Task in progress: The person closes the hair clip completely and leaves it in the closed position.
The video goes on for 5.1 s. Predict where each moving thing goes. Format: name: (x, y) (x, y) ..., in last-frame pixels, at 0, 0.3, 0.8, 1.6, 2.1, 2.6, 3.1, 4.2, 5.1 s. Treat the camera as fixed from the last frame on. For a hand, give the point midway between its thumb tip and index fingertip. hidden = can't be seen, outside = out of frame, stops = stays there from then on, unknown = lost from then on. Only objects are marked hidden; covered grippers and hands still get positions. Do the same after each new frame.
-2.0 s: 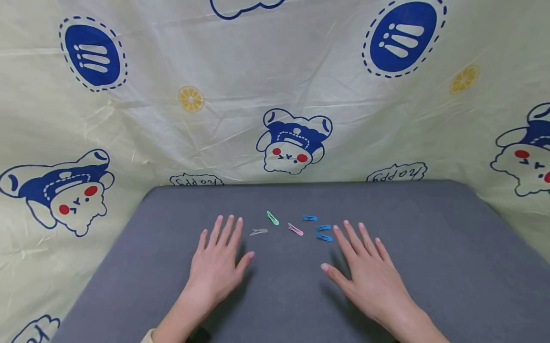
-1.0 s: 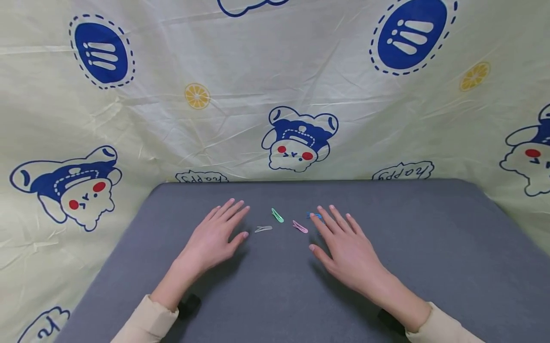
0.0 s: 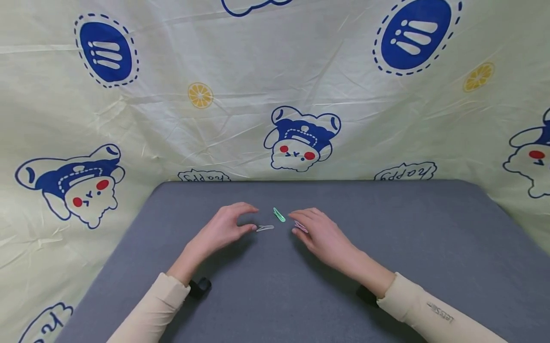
white hair clip: (266, 228) (266, 228) (266, 228) (264, 228) (264, 227) (264, 227) (267, 224) (287, 222) (302, 230)
left hand: (268, 219) (266, 220) (264, 223) (264, 226) (264, 226) (263, 226) (264, 222) (277, 222) (287, 229)
right hand: (299, 224) (290, 223) (282, 224) (278, 225) (278, 225) (278, 224) (281, 221) (301, 220) (316, 229)

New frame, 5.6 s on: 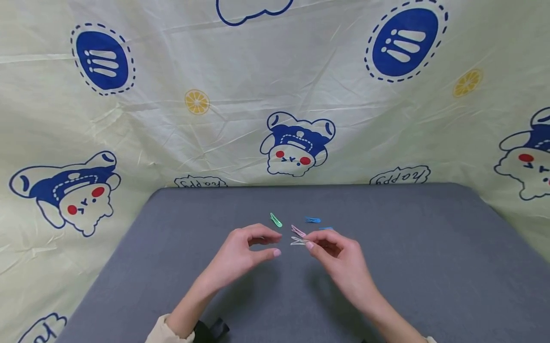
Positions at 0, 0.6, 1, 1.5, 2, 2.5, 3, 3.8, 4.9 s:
white hair clip: (300, 242) (295, 249) (295, 250) (294, 249) (294, 255) (296, 251) (293, 251) (279, 254) (273, 258)
left hand: (292, 243) (301, 250) (301, 251) (298, 249) (299, 253) (298, 253) (296, 252) (282, 253) (276, 257)
right hand: (314, 240) (309, 248) (308, 248) (308, 249) (309, 254) (309, 247) (306, 252) (292, 255) (289, 259)

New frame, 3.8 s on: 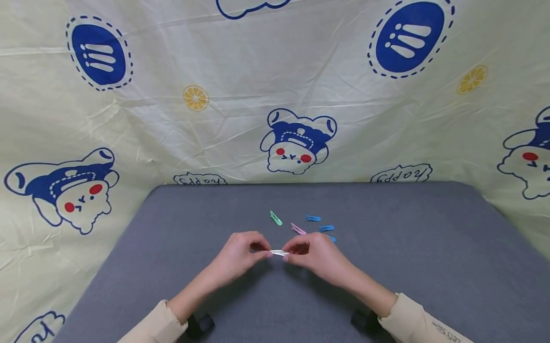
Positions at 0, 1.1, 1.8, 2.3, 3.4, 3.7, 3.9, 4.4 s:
left hand: (282, 252) (276, 256) (276, 257) (271, 240) (270, 219) stops
right hand: (292, 254) (289, 258) (289, 256) (290, 231) (286, 217) (284, 219) stops

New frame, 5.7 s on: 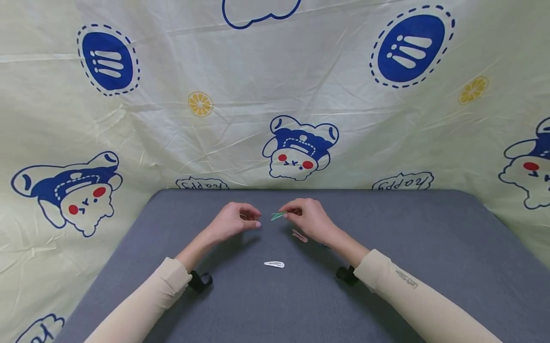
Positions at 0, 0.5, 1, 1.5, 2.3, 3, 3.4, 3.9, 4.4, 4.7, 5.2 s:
green hair clip: (278, 215) (284, 215) (289, 217) (298, 221) (309, 241) (309, 253) (306, 257) (302, 258) (301, 261) (302, 268) (304, 261)
left hand: (271, 220) (274, 219) (277, 219) (282, 224) (293, 244) (302, 254) (308, 259) (307, 260) (306, 261) (305, 267) (307, 261)
right hand: (291, 214) (297, 215) (303, 217) (311, 222) (324, 239) (324, 253) (321, 257) (317, 259) (317, 262) (315, 267) (318, 257)

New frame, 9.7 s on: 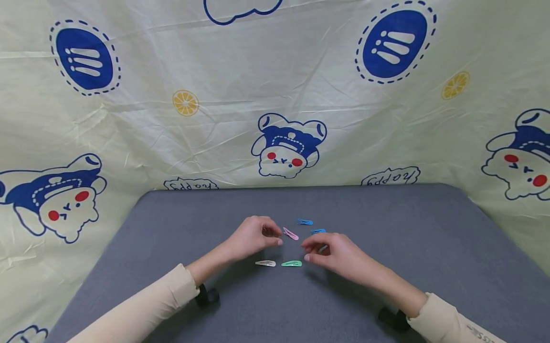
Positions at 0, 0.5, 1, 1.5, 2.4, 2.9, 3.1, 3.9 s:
left hand: (292, 238) (294, 220) (296, 213) (301, 218) (301, 220) (301, 213) (299, 212) (293, 214)
right hand: (312, 251) (318, 228) (318, 217) (318, 217) (317, 221) (318, 219) (316, 218) (314, 215)

